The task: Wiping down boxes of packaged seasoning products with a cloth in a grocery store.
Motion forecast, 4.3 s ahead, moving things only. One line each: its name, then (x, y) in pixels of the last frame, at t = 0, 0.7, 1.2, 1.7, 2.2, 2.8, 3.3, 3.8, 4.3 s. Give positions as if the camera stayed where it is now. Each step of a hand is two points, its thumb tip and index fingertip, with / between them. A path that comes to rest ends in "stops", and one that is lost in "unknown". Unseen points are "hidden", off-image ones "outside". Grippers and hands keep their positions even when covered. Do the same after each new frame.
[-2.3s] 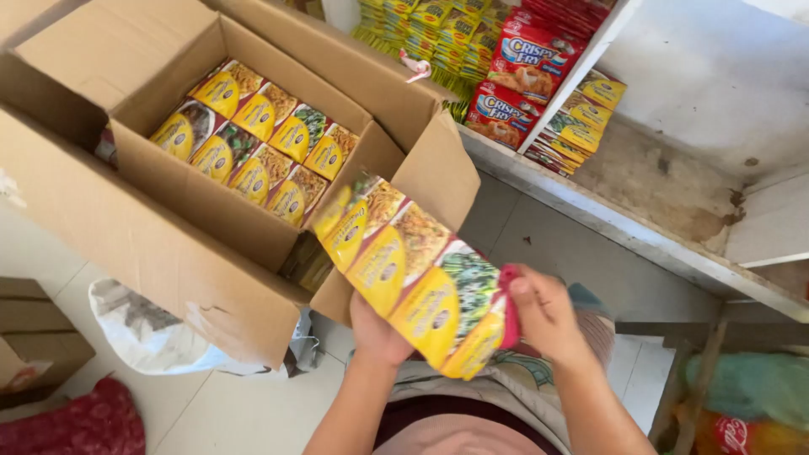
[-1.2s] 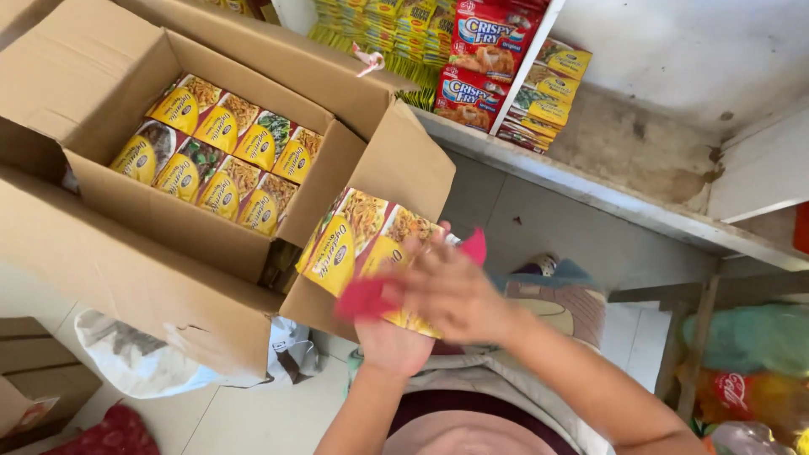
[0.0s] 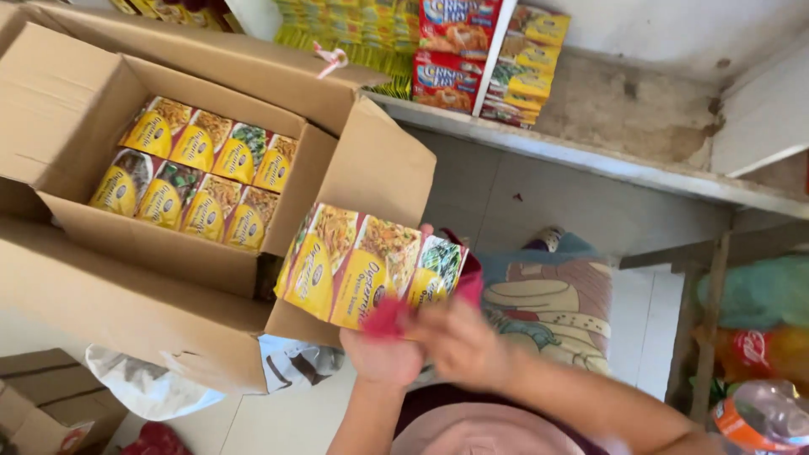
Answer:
strip of yellow and red sauce sachets: (369, 272) (395, 290) (376, 284) (380, 280) (378, 292) (392, 282) (382, 290) (428, 292) (420, 303)
red cloth: (402, 313) (438, 273) (464, 256) (414, 307) (444, 294) (534, 204) (446, 254) (475, 334) (485, 295)
left hand: (340, 284)/(387, 229) (382, 302)/(437, 253) (369, 299)/(412, 251) (384, 297)/(417, 248) (383, 305)/(412, 250) (372, 295)/(420, 254) (370, 296)/(412, 249) (396, 285)/(418, 236) (403, 281)/(430, 233)
right hand: (430, 323)/(416, 314) (442, 310)/(440, 295) (429, 308)/(423, 283) (447, 334)/(426, 319) (449, 333)/(439, 317) (549, 229)/(556, 198) (463, 287)/(446, 274) (443, 351)/(430, 342) (444, 319)/(436, 300)

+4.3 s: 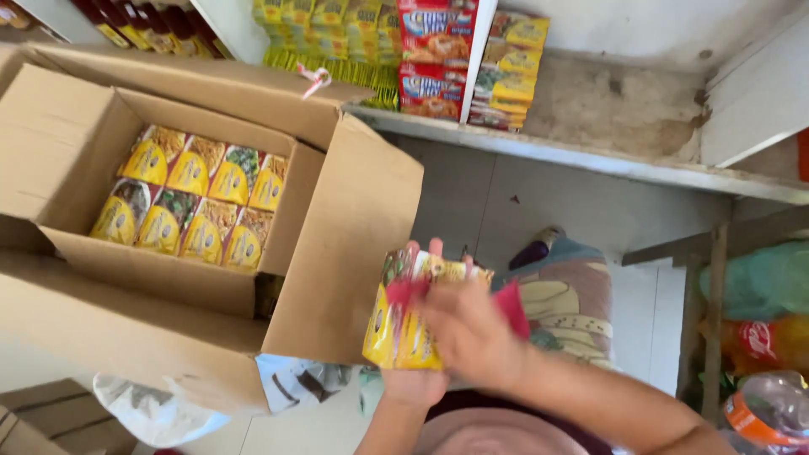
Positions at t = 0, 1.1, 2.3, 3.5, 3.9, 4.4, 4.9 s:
strip of yellow and red sauce sachets: (407, 316) (441, 344) (419, 303) (443, 301) (449, 303) (415, 335) (430, 314)
red cloth: (468, 303) (482, 256) (415, 331) (416, 322) (420, 354) (424, 275) (401, 347)
left hand: (388, 296)/(413, 248) (411, 307)/(429, 282) (398, 302)/(416, 251) (413, 282)/(442, 257) (411, 311)/(439, 265) (386, 325)/(423, 271) (391, 337)/(412, 310)
right hand: (431, 330)/(421, 312) (490, 275)/(489, 266) (438, 353)/(426, 339) (419, 358)/(407, 329) (415, 386)/(391, 379) (440, 297)/(433, 290) (423, 360)/(417, 360)

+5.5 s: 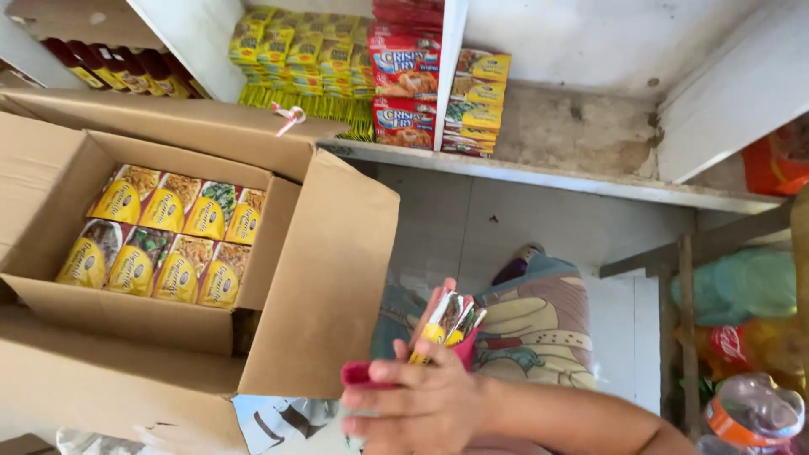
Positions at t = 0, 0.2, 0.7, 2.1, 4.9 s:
strip of yellow and red sauce sachets: (442, 331) (425, 364) (445, 330) (420, 288) (419, 170)
red cloth: (411, 367) (421, 247) (443, 337) (524, 265) (440, 204)
left hand: (397, 346)/(429, 309) (404, 346)/(424, 314) (410, 389)/(391, 318) (377, 306)/(384, 244) (398, 182)/(403, 145)
right hand: (398, 355)/(377, 316) (402, 324)/(385, 268) (393, 381)/(387, 293) (536, 190)/(553, 166) (444, 372)/(434, 345)

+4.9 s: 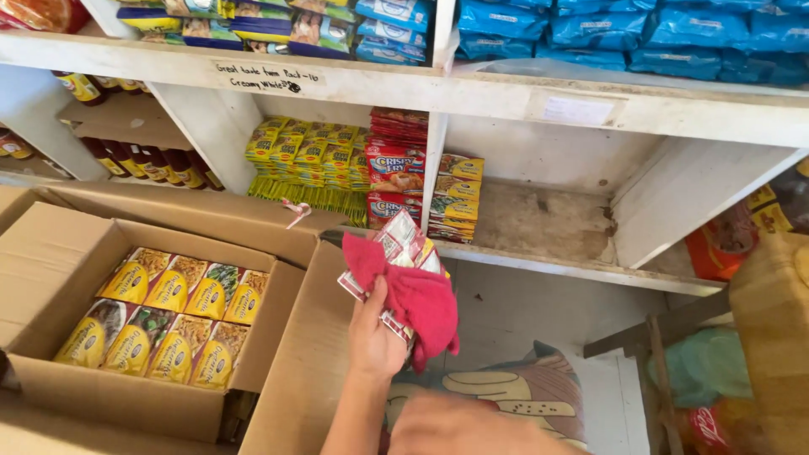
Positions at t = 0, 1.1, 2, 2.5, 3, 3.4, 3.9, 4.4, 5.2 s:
strip of yellow and red sauce sachets: (396, 268) (395, 360) (406, 408) (435, 355) (457, 400) (377, 415) (456, 398) (436, 384) (459, 399)
red cloth: (415, 297) (424, 343) (469, 388) (421, 382) (429, 327) (383, 368) (432, 315) (419, 354) (423, 333)
left hand: (378, 280)/(382, 247) (354, 370)/(398, 328) (393, 382)/(414, 338) (413, 399)/(433, 365) (437, 411)/(440, 359) (369, 411)/(400, 374) (447, 431)/(428, 362) (428, 408)/(432, 351) (444, 425)/(435, 352)
right hand: outside/(413, 431) (417, 384)/(405, 347) (402, 384)/(388, 331) (406, 433)/(374, 368) (469, 319)/(452, 300) (417, 433)/(401, 418) (481, 366)/(449, 333) (456, 383)/(435, 328) (470, 405)/(454, 355)

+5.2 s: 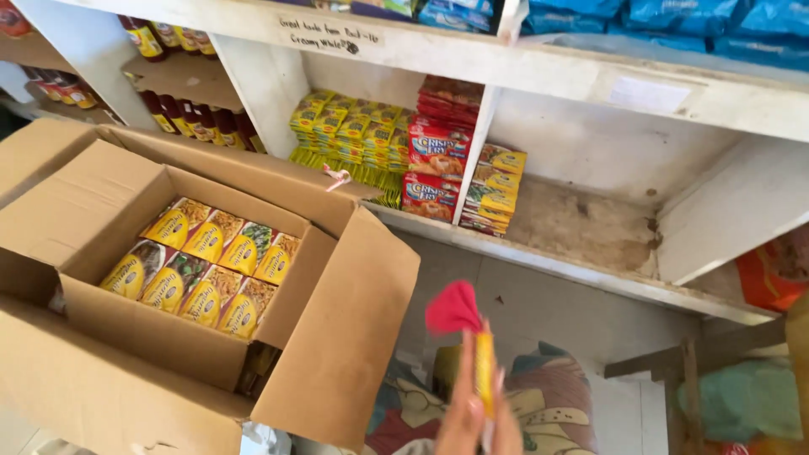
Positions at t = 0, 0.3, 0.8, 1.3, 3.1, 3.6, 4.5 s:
strip of yellow and red sauce sachets: (484, 377) (509, 390) (460, 399) (424, 389) hidden hidden (409, 368)
red cloth: (454, 311) (463, 326) (467, 425) (466, 379) (484, 324) (488, 348) (474, 317)
left hand: (470, 395)/(464, 329) (460, 379)/(462, 325) (443, 367)/(457, 351) (452, 403)/(469, 384) unknown
right hand: (495, 384)/(481, 338) (508, 381)/(492, 349) (466, 342)/(460, 341) (456, 329)/(464, 290) (504, 337)/(497, 297) (495, 322)/(517, 282) (464, 356)/(473, 307)

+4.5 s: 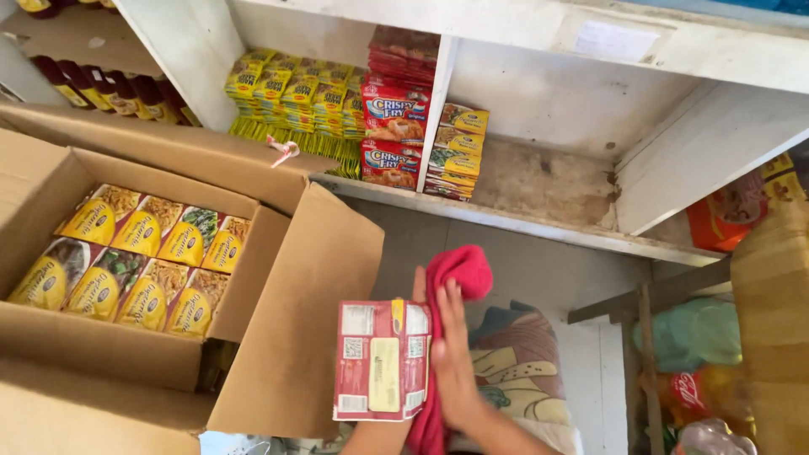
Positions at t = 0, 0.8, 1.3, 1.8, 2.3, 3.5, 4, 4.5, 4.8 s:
strip of yellow and red sauce sachets: (383, 360) (390, 356) (400, 354) (378, 365) (384, 377) (395, 367) (383, 366) (387, 348) (378, 361)
red cloth: (449, 303) (441, 381) (461, 362) (467, 290) (429, 279) (467, 334) (439, 335) (445, 336) (435, 362)
left hand: (387, 376)/(436, 340) (421, 301)/(441, 267) (382, 333)/(403, 296) (359, 316)/(384, 282) (359, 329)/(389, 301) (386, 325)/(408, 291) (379, 329)/(402, 295) (373, 340)/(411, 296) (372, 334)/(399, 310)
right hand: (440, 346)/(447, 292) (455, 344)/(449, 287) (441, 260)/(445, 284) (499, 304)/(469, 291) (396, 330)/(414, 327) (439, 323)/(448, 316) (404, 346)/(419, 353) (381, 362)/(399, 357) (378, 383)/(397, 378)

